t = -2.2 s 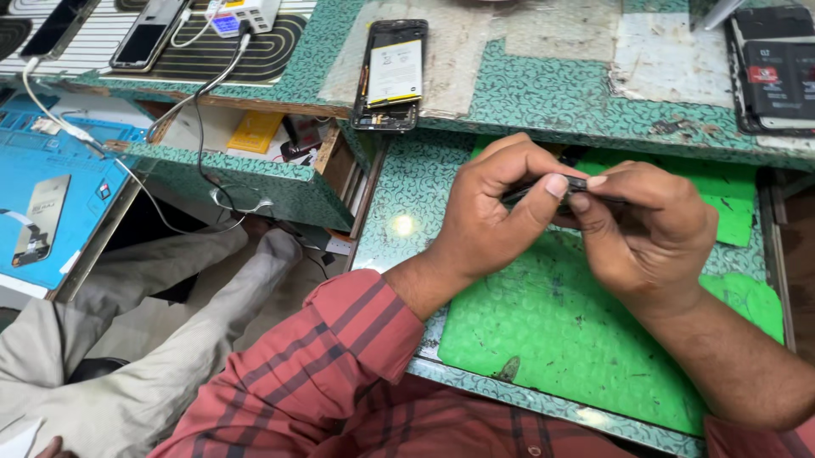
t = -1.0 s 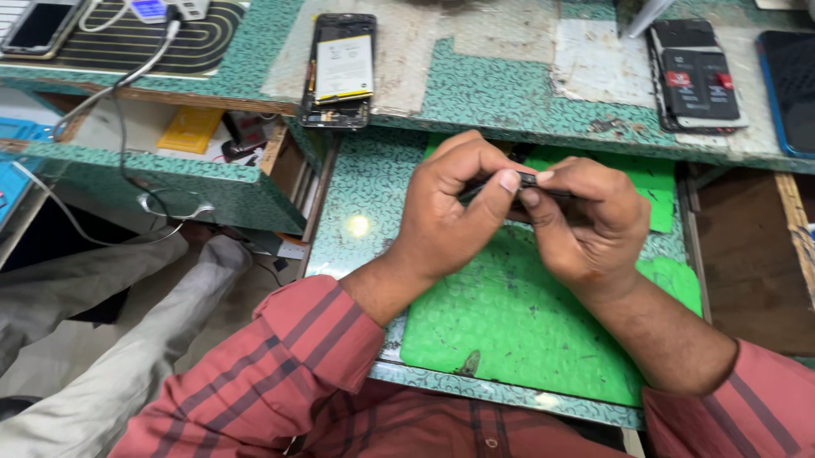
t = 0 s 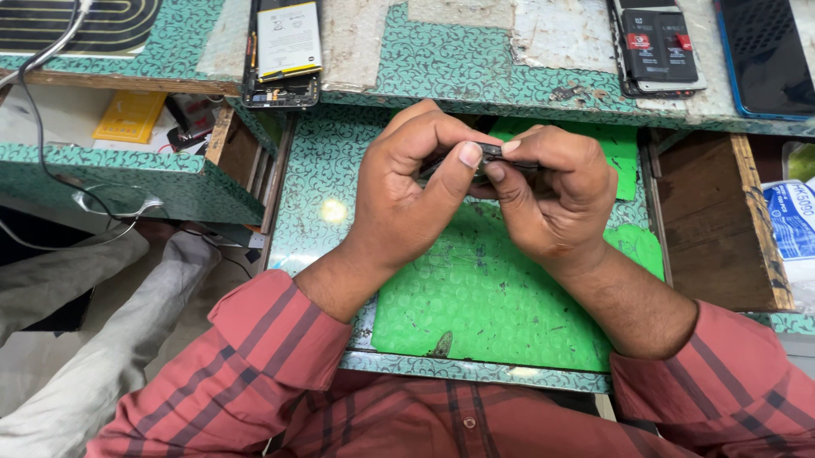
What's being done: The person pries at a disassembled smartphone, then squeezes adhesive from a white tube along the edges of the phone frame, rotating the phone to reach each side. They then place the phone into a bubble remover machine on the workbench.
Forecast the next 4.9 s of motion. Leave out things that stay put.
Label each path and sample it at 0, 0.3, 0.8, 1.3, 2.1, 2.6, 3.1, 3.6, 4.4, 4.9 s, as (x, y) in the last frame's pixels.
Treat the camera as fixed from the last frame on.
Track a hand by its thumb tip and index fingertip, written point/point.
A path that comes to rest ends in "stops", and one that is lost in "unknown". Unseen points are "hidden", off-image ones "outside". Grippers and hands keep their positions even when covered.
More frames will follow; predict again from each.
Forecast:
disassembled smartphone frame: (490, 156) (492, 167) (483, 185) (484, 171) (482, 197) (503, 192) (510, 208) (506, 215) (511, 152) (505, 164)
left hand: (478, 150)/(487, 154) (477, 161)/(483, 165) (483, 163)/(479, 156) (477, 156)/(479, 145) (467, 132)/(478, 96) (492, 163)/(487, 87) (500, 191)/(488, 124) (484, 167)/(483, 138) (391, 116)/(392, 49) (279, 310)/(302, 315)
right hand: (490, 169)/(523, 148) (499, 176)/(541, 145) (488, 188)/(514, 164) (493, 173)/(529, 141) (514, 143)/(542, 101) (525, 126)/(503, 107) (501, 176)/(456, 205) (496, 161)/(438, 204) (530, 231)/(491, 95) (499, 266)/(483, 118)

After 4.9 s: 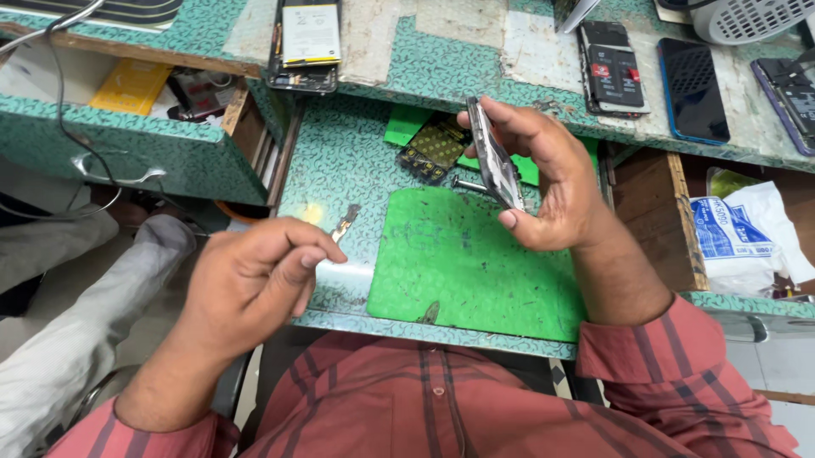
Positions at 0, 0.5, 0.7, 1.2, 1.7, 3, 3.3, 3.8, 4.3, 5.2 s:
disassembled smartphone frame: (494, 156) (482, 235) (482, 240) (488, 244) stops
white adhesive tube: hidden hidden hidden hidden hidden hidden (5, 80) (469, 261) (506, 315) (470, 306)
small white tube cap: hidden hidden hidden hidden hidden hidden hidden (444, 200) (469, 282) hidden
left hand: (316, 247)/(330, 257) (269, 295)/(269, 323) (295, 297)/(309, 280) (418, 418)/(414, 393) (463, 427)/outside unknown
right hand: (496, 219)/(491, 105) (482, 282)/(463, 190) (473, 295)/(464, 213) outside/(365, 417) (451, 330)/(485, 348) (434, 295)/(442, 303) (434, 298)/(441, 302) (486, 261)/(439, 260) (501, 312)/(475, 317) (486, 307)/(454, 281)

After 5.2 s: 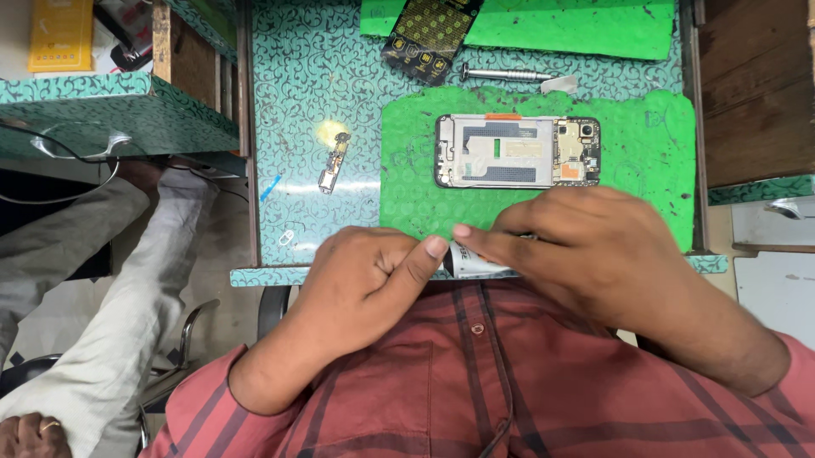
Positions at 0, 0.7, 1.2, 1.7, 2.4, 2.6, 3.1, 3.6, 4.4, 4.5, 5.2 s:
white adhesive tube: (490, 260) (522, 254) (741, 157) (610, 93) (527, 111) (524, 115) (517, 125) stops
small white tube cap: hidden (441, 273) (357, 226) (361, 235) (366, 247) stops
left hand: (437, 243)/(397, 286) (450, 278)/(417, 279) (371, 232)/(346, 234) (425, 199)/(422, 116) (437, 180)/(442, 115) (438, 181)/(441, 117) stops
right hand: (511, 257)/(464, 234) (542, 275)/(551, 240) (738, 143)/(715, 147) (673, 37)/(609, 90) (504, 134)/(493, 103) (498, 136)/(491, 113) (489, 137)/(482, 115) (494, 134)/(485, 113) (491, 132)/(487, 116) stops

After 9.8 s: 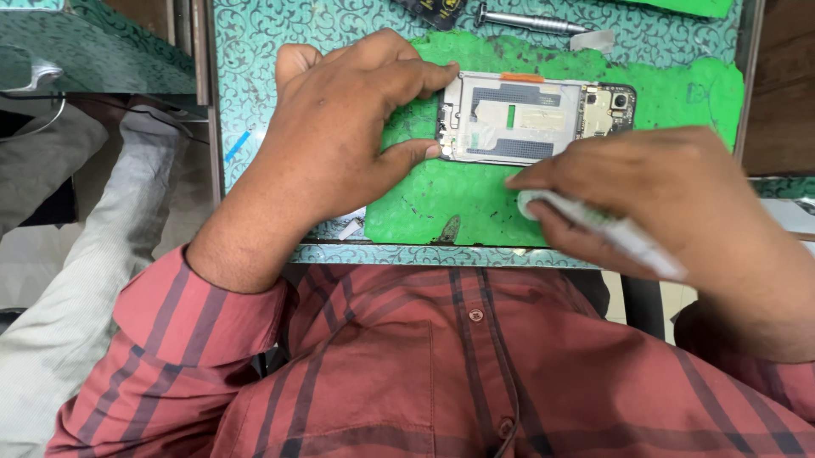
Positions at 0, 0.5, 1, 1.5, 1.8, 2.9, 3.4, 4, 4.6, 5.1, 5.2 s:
disassembled smartphone frame: (536, 120) (518, 129) (510, 115) (512, 111) (512, 111) (572, 114) outside outside (475, 44) (441, 50) (441, 53)
white adhesive tube: (599, 229) (667, 80) (629, 84) (585, 129) (593, 123) (804, 32) outside (778, 9) (790, 17) (782, 24) (778, 25)
left hand: (430, 157)/(449, 81) (428, 160)/(443, 85) (421, 150)/(444, 70) (425, 159)/(449, 70) (423, 167)/(447, 57) (533, 185)/outside unknown
right hand: (550, 210)/(541, 189) (572, 119)/(556, 93) (548, 104)/(537, 74) (522, 138)/(506, 107) (527, 129)/(515, 103) (777, 34)/(728, 17) outside (729, 6)/outside (743, 10)/outside (730, 20)/outside (727, 19)/outside

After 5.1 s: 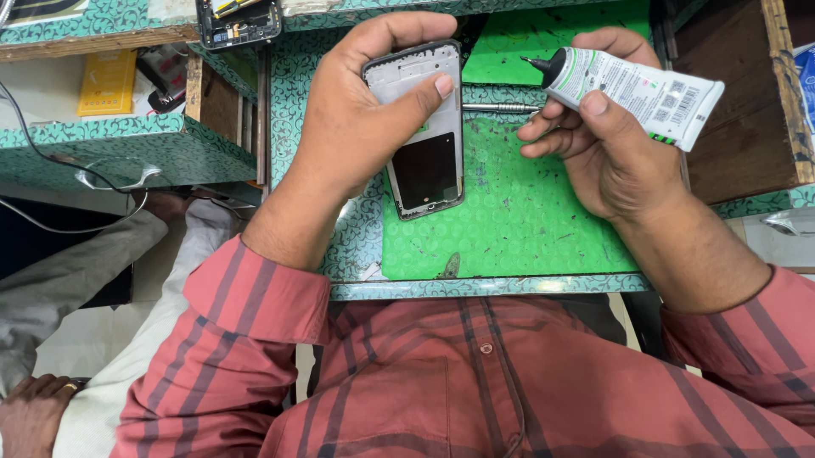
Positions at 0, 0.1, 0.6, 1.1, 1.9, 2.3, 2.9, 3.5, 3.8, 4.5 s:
disassembled smartphone frame: (420, 130) (421, 131) (423, 136) (436, 138) (448, 140) stops
white adhesive tube: (630, 94) (629, 95) (611, 107) (525, 74) (538, 95) (538, 92) (531, 93) stops
left hand: (446, 88)/(439, 36) (449, 82)/(433, 39) (433, 80)/(424, 50) (432, 83)/(423, 54) (447, 95)/(443, 73) (448, 97)/(441, 75) (450, 89)/(442, 62) (449, 95)/(441, 66) (449, 91)/(442, 60) (448, 98)/(441, 75)
right hand: (593, 96)/(589, 52) (592, 95)/(587, 52) (560, 107)/(566, 66) (470, 62)/(480, 46) (486, 77)/(487, 62) (489, 78)/(490, 60) (487, 73)/(481, 59) (484, 82)/(483, 65) (488, 77)/(488, 58) (488, 73)/(493, 60)

